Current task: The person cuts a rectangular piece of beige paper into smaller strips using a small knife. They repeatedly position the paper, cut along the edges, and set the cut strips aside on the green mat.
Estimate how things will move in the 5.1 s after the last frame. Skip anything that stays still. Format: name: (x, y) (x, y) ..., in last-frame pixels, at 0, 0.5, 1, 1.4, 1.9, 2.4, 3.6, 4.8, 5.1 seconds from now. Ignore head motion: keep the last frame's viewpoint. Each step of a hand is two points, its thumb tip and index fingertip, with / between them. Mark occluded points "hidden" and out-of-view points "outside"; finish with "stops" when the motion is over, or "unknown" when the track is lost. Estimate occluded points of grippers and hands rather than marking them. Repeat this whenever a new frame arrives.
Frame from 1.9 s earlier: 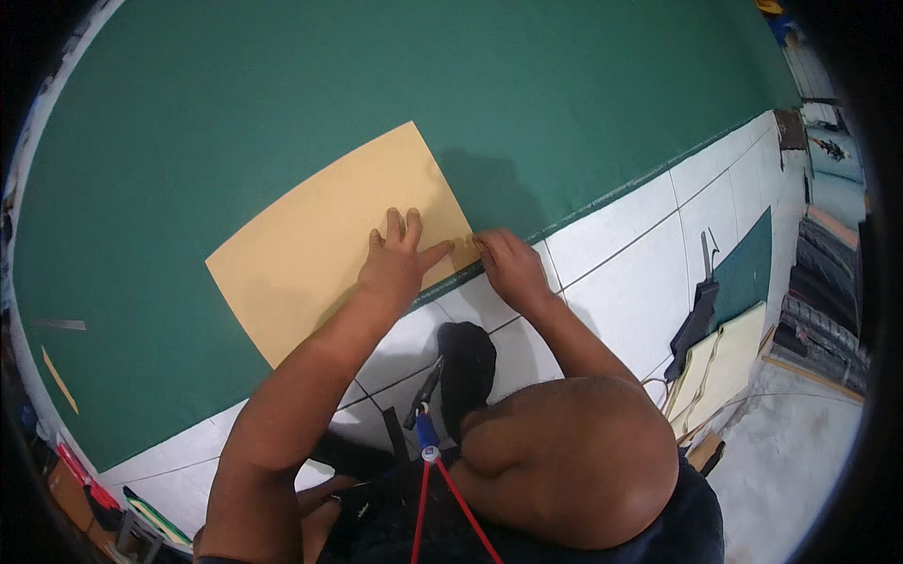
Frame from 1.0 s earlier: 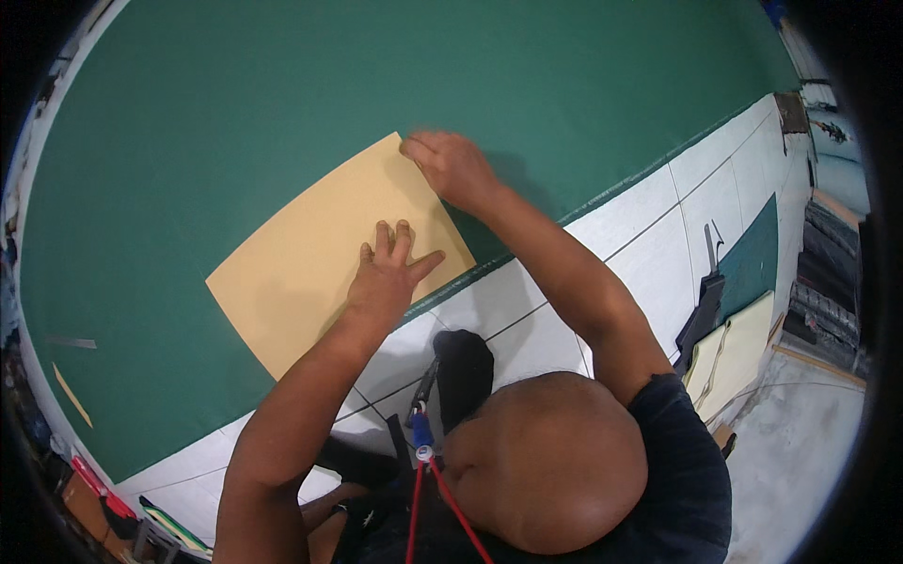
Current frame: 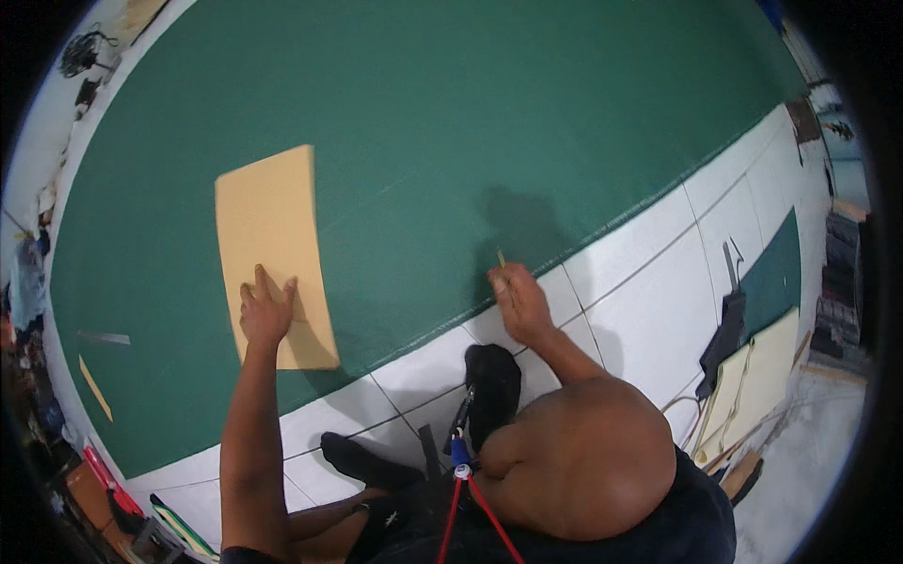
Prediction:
rectangular beige paper sheet: (269, 257) (345, 240) (367, 145) (334, 172) (341, 157) (373, 143) (328, 184) stops
thin yellow stick tool: (505, 269) (413, 286) (404, 239) (395, 193) (383, 125) (456, 152) (401, 171) (458, 133) (461, 132)
left hand: (295, 281)/(257, 267) (365, 288)/(356, 275) (387, 272)/(376, 263) (361, 239)/(357, 232) (246, 283)/(242, 275) (273, 318)/(249, 307) (311, 256)/(285, 247) (306, 266)/(273, 255) (307, 264)/(275, 253)
right hand: (496, 284)/(492, 277) (414, 310)/(402, 290) (438, 134)/(435, 119) (213, 103)/(224, 87) (379, 154)/(398, 135) (441, 179)/(437, 153) (396, 207)/(382, 184) (430, 162)/(436, 135) (433, 161)/(440, 134)

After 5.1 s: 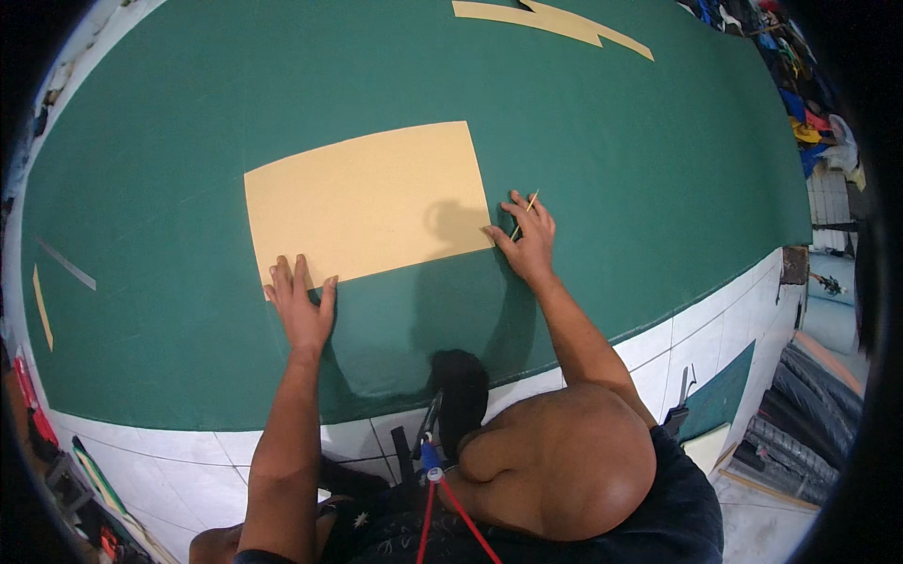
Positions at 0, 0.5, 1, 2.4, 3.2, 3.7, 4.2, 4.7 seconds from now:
left hand: (330, 281)/(298, 256) (342, 277)/(306, 255) (348, 271)/(316, 249) (345, 270)/(314, 247) (346, 270)/(311, 248) (347, 271)/(313, 249) (338, 274)/(304, 251) (328, 277)/(296, 254)

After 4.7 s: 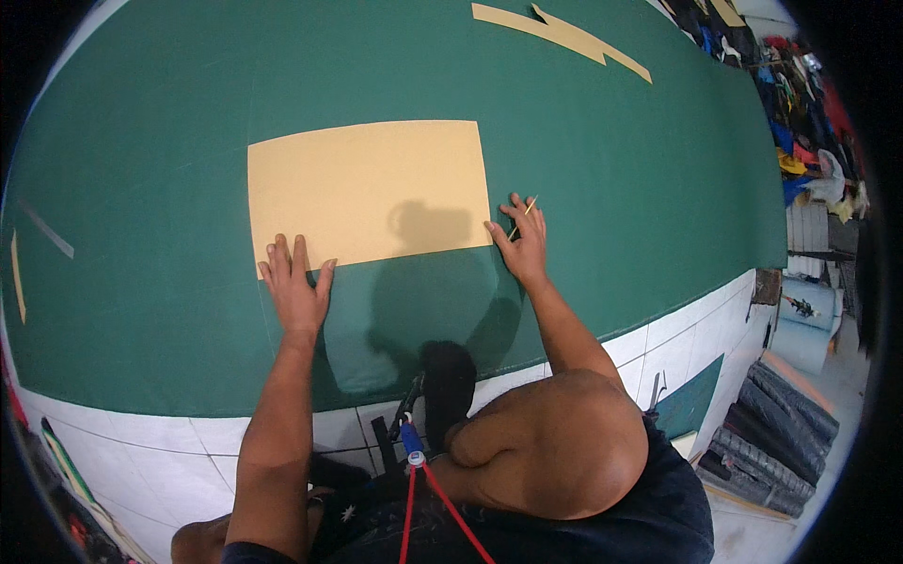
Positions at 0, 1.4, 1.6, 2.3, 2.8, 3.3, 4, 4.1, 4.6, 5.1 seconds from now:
thin yellow stick tool: (522, 217) (527, 220) (522, 215) (499, 163) (280, 131) (271, 137) (352, 126) (391, 123) (443, 120) (489, 124)
left hand: (329, 263)/(297, 237) (340, 262)/(306, 236) (342, 260)/(308, 233) (349, 259)/(317, 216) (346, 267)/(314, 214) (349, 267)/(318, 214) (342, 270)/(310, 216) (343, 270)/(310, 215) (334, 274)/(301, 216) (329, 275)/(296, 216)
right hand: (489, 226)/(502, 209) (497, 227)/(505, 209) (499, 228)/(500, 211) (492, 154)/(493, 139) (270, 133)/(273, 130) (261, 137)/(265, 132) (343, 129)/(347, 128) (384, 124)/(388, 123) (434, 122)/(439, 121) (486, 120)/(486, 125)

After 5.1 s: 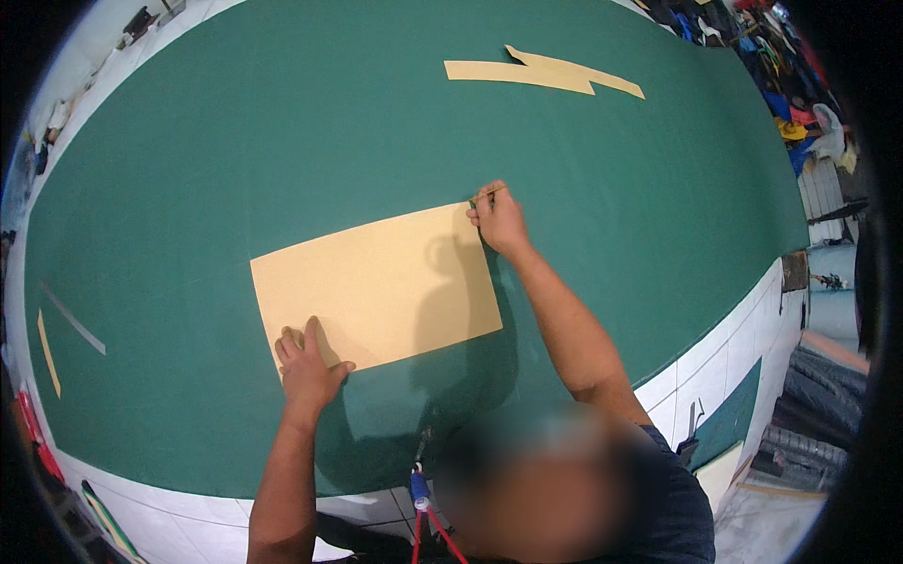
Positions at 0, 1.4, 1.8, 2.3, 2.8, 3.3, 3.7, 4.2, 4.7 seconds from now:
rectangular beige paper sheet: (377, 289) (377, 289) (377, 289) (377, 289) (377, 289) (378, 280) (293, 262) (336, 208) (343, 186)
thin yellow stick tool: (484, 195) (487, 257) (497, 295) (504, 326) (492, 280) (505, 204) (468, 280) (430, 222) (477, 175)
left hand: (349, 372)/(308, 319) (340, 369)/(309, 311) (340, 366)/(311, 309) (341, 368)/(312, 309) (341, 368)/(310, 310) (340, 369)/(305, 311) (358, 315)/(312, 308) (317, 289)/(291, 265) (310, 248)/(289, 227)
right hand: (480, 192)/(481, 196) (487, 276)/(487, 268) (502, 307)/(498, 296) (505, 330)/(507, 323) (492, 288)/(493, 282) (503, 198)/(496, 188) (463, 297)/(459, 285) (420, 240)/(413, 217) (453, 193)/(464, 169)

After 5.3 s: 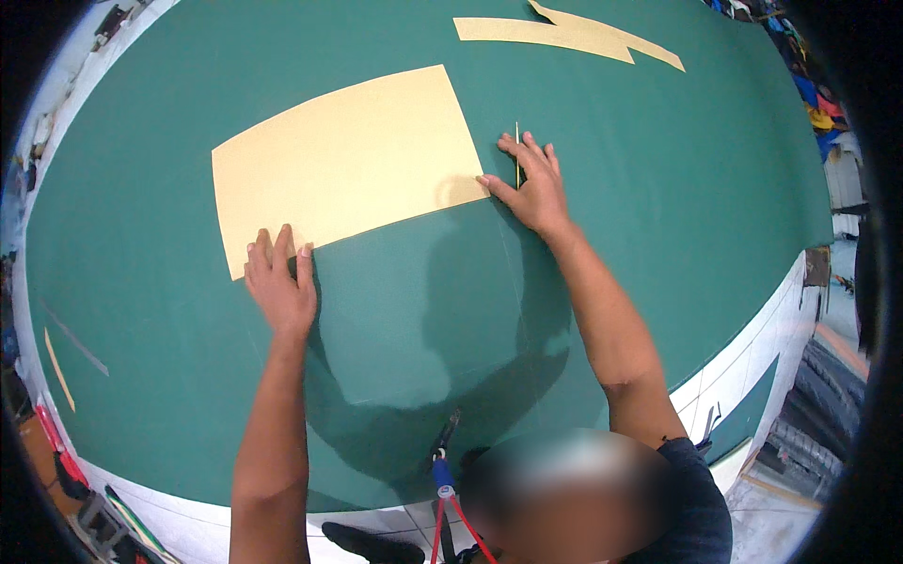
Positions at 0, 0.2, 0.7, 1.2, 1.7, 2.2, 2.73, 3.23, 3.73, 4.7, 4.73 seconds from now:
rectangular beige paper sheet: (347, 165) (351, 164) (357, 159) (371, 153) (366, 150) (342, 156) (351, 154) stops
thin yellow stick tool: (518, 154) (521, 154) (549, 158) (560, 147) (562, 146) (523, 146) (527, 143) (530, 148) (344, 76) (267, 115) (279, 109)
left hand: (304, 248)/(283, 226) (306, 242)/(285, 220) (331, 239)/(303, 217) (354, 229)/(326, 209) (349, 230)/(322, 207) (307, 234)/(284, 213) (309, 229)/(286, 206) (318, 236)/(294, 215) (330, 238)/(304, 216) (341, 244)/(313, 219) (341, 244)/(313, 219)
right hand: (484, 181)/(501, 144) (488, 181)/(504, 144) (519, 182)/(530, 147) (534, 169)/(542, 135) (535, 171)/(545, 136) (487, 175)/(506, 137) (493, 169)/(511, 133) (496, 175)/(516, 134) (328, 79)/(330, 88) (261, 116)/(265, 114) (272, 111)/(275, 110)

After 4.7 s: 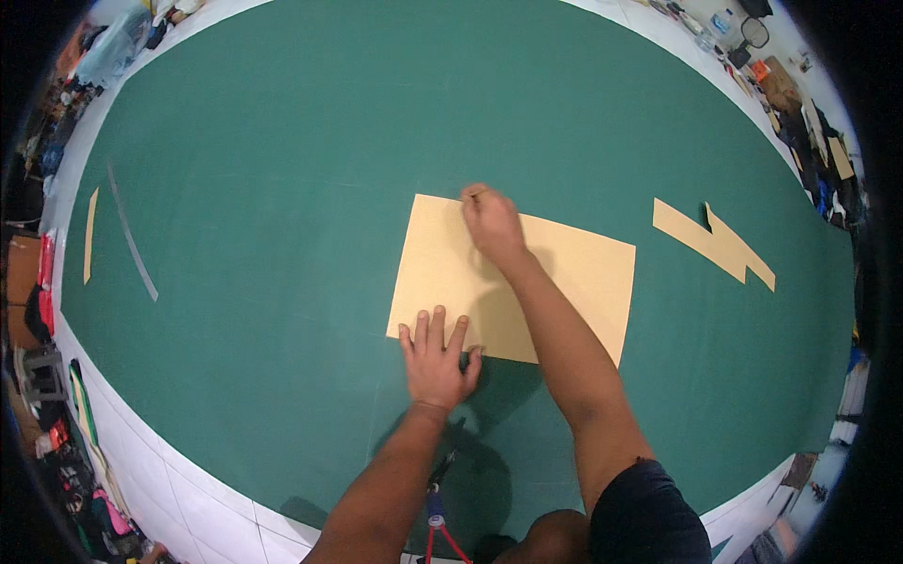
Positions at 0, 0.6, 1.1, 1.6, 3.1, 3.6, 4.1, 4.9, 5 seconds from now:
rectangular beige paper sheet: (515, 282) (515, 282) (515, 282) (515, 282) (515, 282) (515, 282) (524, 273) (517, 230) (529, 237)
thin yellow stick tool: (474, 196) (525, 201) (593, 221) (646, 240) (623, 312) (614, 362) (632, 355) (628, 342) (630, 343)
left hand: (475, 350)/(463, 318) (471, 344)/(457, 312) (467, 344)/(453, 312) (461, 344)/(449, 311) (454, 335)/(444, 304) (452, 332)/(441, 301) (446, 329)/(437, 298) (527, 313)/(507, 296) (488, 348)/(476, 313)
right hand: (469, 195)/(468, 193) (520, 203)/(520, 200) (591, 221)/(590, 219) (637, 237)/(637, 237) (623, 320)/(621, 314) (613, 364)/(615, 355) (623, 364)/(625, 355) (617, 351)/(619, 342) (616, 350)/(620, 342)

